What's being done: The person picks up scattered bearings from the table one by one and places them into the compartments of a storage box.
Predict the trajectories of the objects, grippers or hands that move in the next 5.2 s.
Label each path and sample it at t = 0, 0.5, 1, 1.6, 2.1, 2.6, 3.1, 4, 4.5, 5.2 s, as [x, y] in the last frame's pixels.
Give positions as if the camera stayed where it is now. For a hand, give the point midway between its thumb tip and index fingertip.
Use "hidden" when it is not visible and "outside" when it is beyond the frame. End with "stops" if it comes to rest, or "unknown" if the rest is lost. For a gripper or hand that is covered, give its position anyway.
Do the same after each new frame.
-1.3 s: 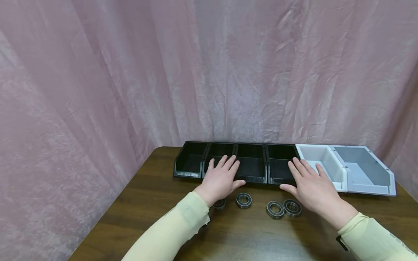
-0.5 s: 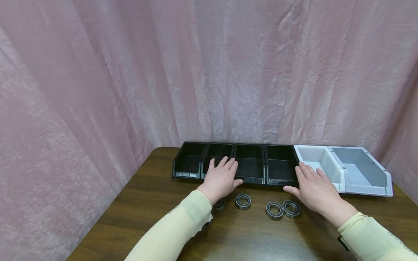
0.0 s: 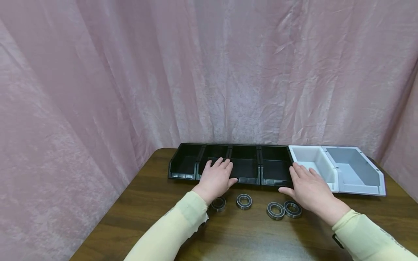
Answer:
row of joined black, white and grey storage bins: [270, 169] [264, 169] [260, 169] [255, 169] stops
left hand: [233, 171] [227, 170] [222, 169] [218, 169] stops

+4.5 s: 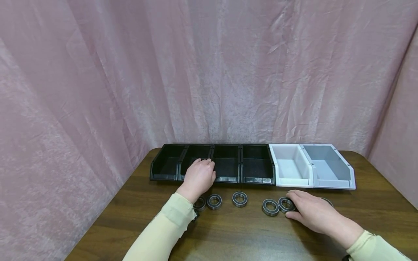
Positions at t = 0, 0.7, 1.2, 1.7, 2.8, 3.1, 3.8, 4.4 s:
steel ball bearing: [287, 204] [287, 205] [288, 206] [291, 203] [305, 189] [311, 186] [325, 176] [328, 168]
right hand: [282, 205] [282, 206] [284, 207] [287, 204] [302, 190] [307, 187] [322, 176] [327, 171]

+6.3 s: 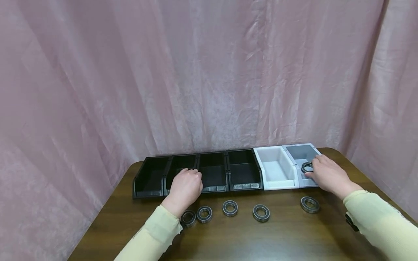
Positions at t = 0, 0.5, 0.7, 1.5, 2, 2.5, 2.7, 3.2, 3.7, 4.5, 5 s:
right hand: [308, 172] [306, 169] [305, 168] [305, 169] [308, 172] [307, 173] [307, 173] [303, 170] [305, 169] [305, 182] [302, 193]

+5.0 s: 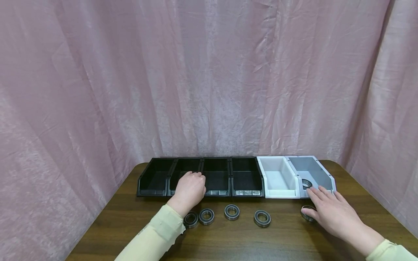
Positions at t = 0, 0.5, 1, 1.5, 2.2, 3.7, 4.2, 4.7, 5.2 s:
right hand: [302, 200] [303, 207] [304, 211] [304, 214] stops

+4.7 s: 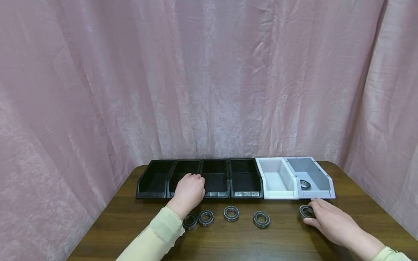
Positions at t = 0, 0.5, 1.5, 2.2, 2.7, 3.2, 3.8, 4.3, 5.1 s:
steel ball bearing: [308, 212] [307, 210] [301, 202] [291, 190] [286, 183] [282, 178] [277, 175] [275, 174] [273, 175]
right hand: [304, 216] [303, 215] [297, 204] [289, 192] [283, 185] [280, 180] [275, 177] [274, 176] [272, 175]

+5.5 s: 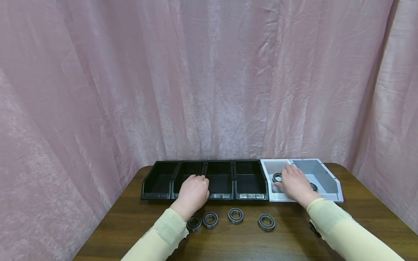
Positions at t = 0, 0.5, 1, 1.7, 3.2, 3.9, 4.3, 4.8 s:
steel ball bearing: [279, 178] [279, 180] [278, 181] [277, 183] stops
right hand: [277, 178] [277, 179] [277, 179] [276, 185] [276, 189] [275, 180] [277, 180] [284, 185]

